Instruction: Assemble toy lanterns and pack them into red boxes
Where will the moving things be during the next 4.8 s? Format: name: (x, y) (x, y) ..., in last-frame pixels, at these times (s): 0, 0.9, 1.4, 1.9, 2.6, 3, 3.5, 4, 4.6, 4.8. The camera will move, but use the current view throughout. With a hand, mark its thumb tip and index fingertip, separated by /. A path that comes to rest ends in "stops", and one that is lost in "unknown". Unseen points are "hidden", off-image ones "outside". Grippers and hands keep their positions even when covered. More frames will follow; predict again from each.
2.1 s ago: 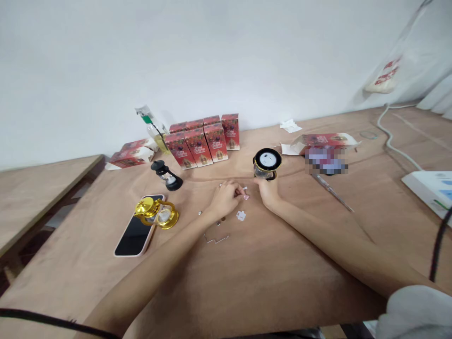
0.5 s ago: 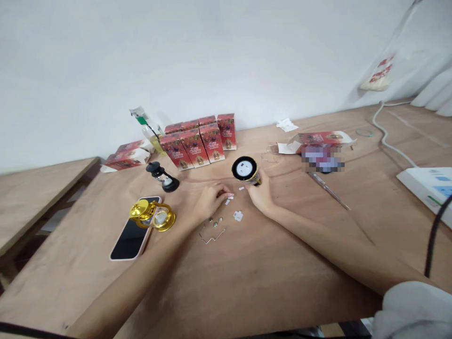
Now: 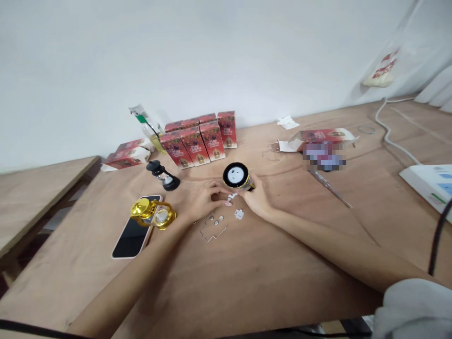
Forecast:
bronze toy lantern: (239, 178) (240, 169) (238, 165) (242, 163) (242, 172) (219, 197) (197, 213) (199, 210) (206, 213) (207, 213)
small white battery cover: (231, 198) (233, 196) (233, 196) (233, 195) (234, 196) (231, 195) (228, 195) (223, 196) (204, 209) (203, 209)
left hand: (231, 204)/(233, 195) (235, 195)/(232, 197) (234, 196)/(233, 196) (233, 196)/(235, 194) (235, 196)/(229, 196) (234, 203)/(225, 182) (206, 213)/(198, 194) (204, 214)/(192, 196) (212, 220)/(198, 206) (211, 220)/(197, 207)
right hand: (241, 190)/(241, 183) (243, 185)/(243, 177) (238, 188)/(237, 179) (239, 188)/(239, 180) (238, 187)/(241, 179) (228, 202)/(225, 186) (224, 193)/(231, 193) (221, 195)/(230, 195) (217, 206)/(200, 214) (214, 209)/(201, 210)

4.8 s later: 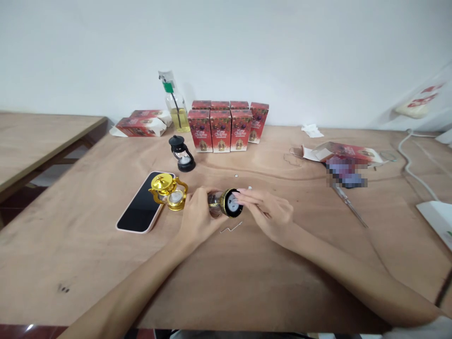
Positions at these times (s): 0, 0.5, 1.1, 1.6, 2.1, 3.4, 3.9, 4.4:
bronze toy lantern: (225, 202) (224, 201) (223, 200) (224, 203) (227, 207) (201, 196) (223, 200) (217, 189)
wire lantern handle: (231, 227) (231, 227) (231, 227) (231, 227) (231, 227) hidden hidden (244, 175)
small white battery cover: (235, 198) (237, 198) (238, 197) (241, 200) (244, 205) hidden hidden hidden
left hand: (227, 210)/(217, 193) (224, 210)/(215, 194) (223, 208)/(215, 193) (224, 206)/(220, 194) (228, 210)/(224, 193) (216, 205)/(184, 177) (216, 191)/(209, 181) (203, 183)/(211, 181)
right hand: (246, 200)/(236, 197) (249, 197)/(236, 203) (248, 198)/(246, 199) (251, 200)/(247, 216) (251, 200)/(254, 207) (227, 217)/(235, 216) (266, 176)/(271, 180) (258, 168)/(261, 175)

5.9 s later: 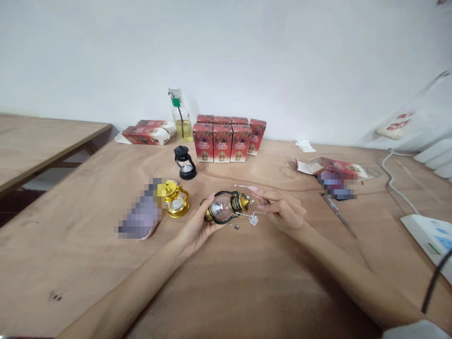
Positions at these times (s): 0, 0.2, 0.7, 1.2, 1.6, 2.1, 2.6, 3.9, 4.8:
bronze toy lantern: (226, 206) (226, 206) (226, 206) (226, 207) (223, 207) (227, 211) (225, 208) (262, 180) (251, 168)
wire lantern handle: (253, 200) (253, 200) (254, 202) (254, 203) (254, 203) (256, 208) (255, 205) (260, 158) (254, 148)
left hand: (215, 197)/(220, 195) (215, 196)/(222, 196) (215, 197)/(222, 196) (216, 196)/(223, 196) (212, 195)/(219, 194) (216, 198)/(224, 198) (212, 196)/(218, 194) (226, 180)/(229, 182) (144, 149)/(145, 125)
right hand: (258, 202)/(259, 211) (257, 202)/(258, 214) (261, 206)/(261, 216) (259, 206)/(260, 216) (265, 204)/(256, 209) (261, 208)/(266, 223) (259, 205)/(264, 220) (266, 162)/(260, 167) (253, 141)/(254, 147)

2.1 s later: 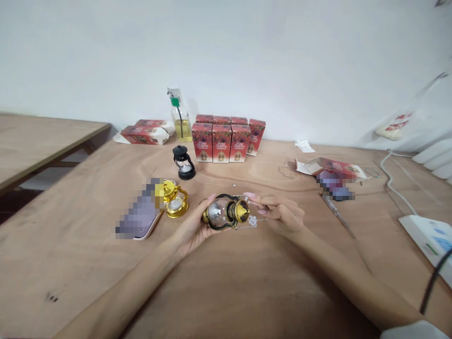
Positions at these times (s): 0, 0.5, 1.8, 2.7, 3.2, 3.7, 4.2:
bronze toy lantern: (225, 212) (223, 208) (261, 181) (250, 168) (248, 164) (266, 159) (266, 159)
red cardboard box: (142, 136) (142, 136) (142, 136) (142, 136) (142, 130) (130, 130) hidden
wire lantern handle: (255, 208) (254, 206) (256, 158) (253, 148) (252, 145) hidden hidden
left hand: (215, 198)/(223, 198) (210, 196)/(217, 195) (225, 180)/(228, 182) (143, 148)/(144, 125) (161, 143)/(156, 131) (155, 142)/(142, 125) (207, 169)/(190, 153)
right hand: (259, 209)/(264, 224) (258, 206)/(263, 221) (265, 162)/(258, 167) (253, 141)/(253, 147) (256, 142)/(259, 132) (214, 168)/(222, 153) (245, 176)/(238, 143)

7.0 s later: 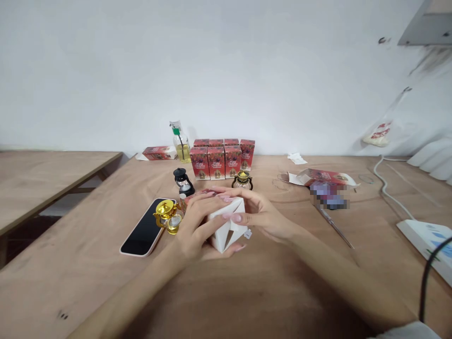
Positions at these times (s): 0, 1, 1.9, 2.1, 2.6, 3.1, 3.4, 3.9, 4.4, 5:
bronze toy lantern: (242, 181) (242, 181) (242, 181) (242, 181) (256, 160) (209, 181) (226, 166) (219, 175) (215, 174) hidden
red cardboard box: (222, 220) (224, 216) (205, 199) (207, 192) (222, 189) (221, 194) (223, 191) (224, 190) (226, 190) (227, 187)
left hand: (241, 243)/(236, 219) (231, 230)/(222, 199) (210, 195)/(194, 171) (217, 193)/(188, 173) (232, 203)/(210, 178) (235, 202)/(216, 177) (234, 200)/(213, 176) (235, 202)/(215, 178) (235, 201)/(215, 175) (235, 201)/(225, 172)
right hand: (230, 222)/(221, 198) (230, 215)/(229, 198) (228, 216)/(219, 207) (237, 183)/(246, 160) (260, 158)/(263, 148) (228, 173)/(229, 146) (242, 157)/(246, 142) (225, 164)/(238, 148) (230, 177)/(225, 154) (236, 166)/(236, 157)

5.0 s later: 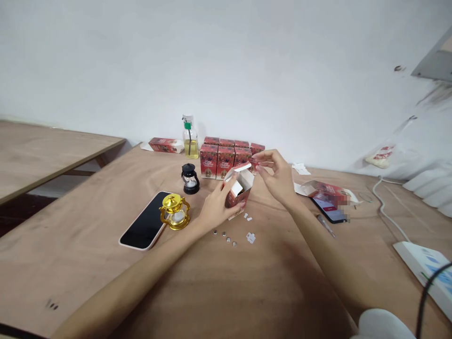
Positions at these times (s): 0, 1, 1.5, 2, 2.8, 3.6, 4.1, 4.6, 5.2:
gold toy lantern: (175, 211) (175, 211) (175, 211) (178, 209) (235, 203) (262, 186) (256, 198) (249, 212) (251, 212)
red cardboard box: (238, 188) (233, 193) (264, 170) (256, 165) (263, 166) stops
silver button battery: (215, 233) (215, 233) (215, 233) (215, 233) (215, 233) (215, 233) (217, 224) (234, 209) (250, 210)
left hand: (242, 204)/(236, 174) (239, 210)/(220, 184) (194, 219)/(184, 199) (191, 215)/(175, 205) (214, 199)/(221, 195) (219, 235)/(213, 231) (217, 221)/(212, 225) (234, 209)/(230, 208) (246, 209)/(251, 211)
right hand: (251, 169)/(252, 160) (238, 200)/(234, 194) (264, 172)/(264, 152) (250, 169)/(255, 149) (233, 219)/(232, 189) (247, 197)/(250, 195) (238, 207)/(246, 199) (237, 213)/(243, 205) (237, 214)/(243, 205)

